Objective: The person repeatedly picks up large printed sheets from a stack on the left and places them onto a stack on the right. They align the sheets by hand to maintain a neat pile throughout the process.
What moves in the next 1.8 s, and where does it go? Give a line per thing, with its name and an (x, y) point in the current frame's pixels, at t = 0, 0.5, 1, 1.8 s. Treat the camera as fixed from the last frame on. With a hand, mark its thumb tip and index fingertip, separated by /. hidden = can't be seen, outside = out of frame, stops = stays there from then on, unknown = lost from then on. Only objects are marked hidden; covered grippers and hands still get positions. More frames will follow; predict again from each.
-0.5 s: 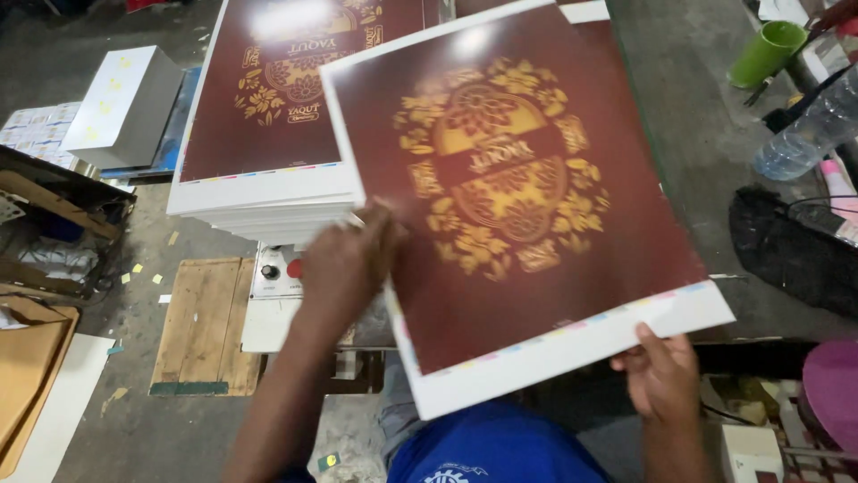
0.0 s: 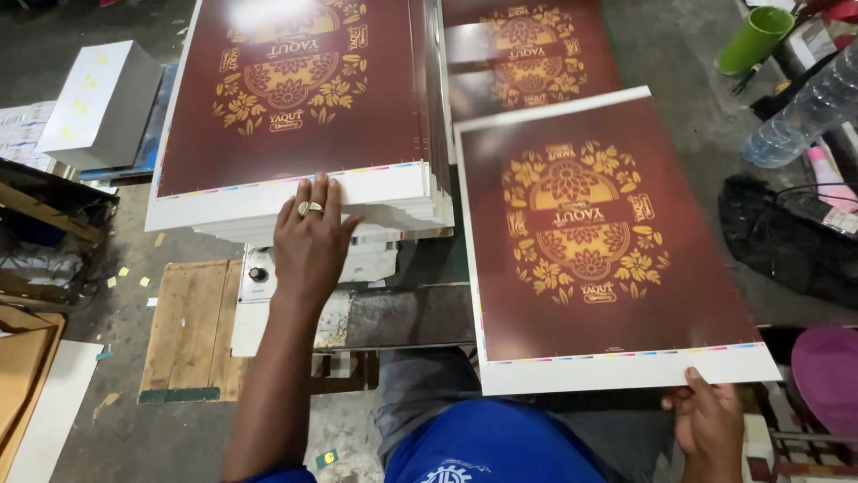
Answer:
maroon and gold printed sheet: (597, 241) (580, 248) (573, 184) hidden
maroon and gold printed sheet: (292, 78) (313, 119) (326, 139) (507, 195)
left hand: (365, 220)/(330, 179) (351, 224)/(341, 220) (373, 249)/(367, 241) (398, 239)/(385, 216)
right hand: (691, 368)/(691, 359) (670, 370)/(673, 361) (656, 302)/(655, 291) (636, 313)/(637, 302)

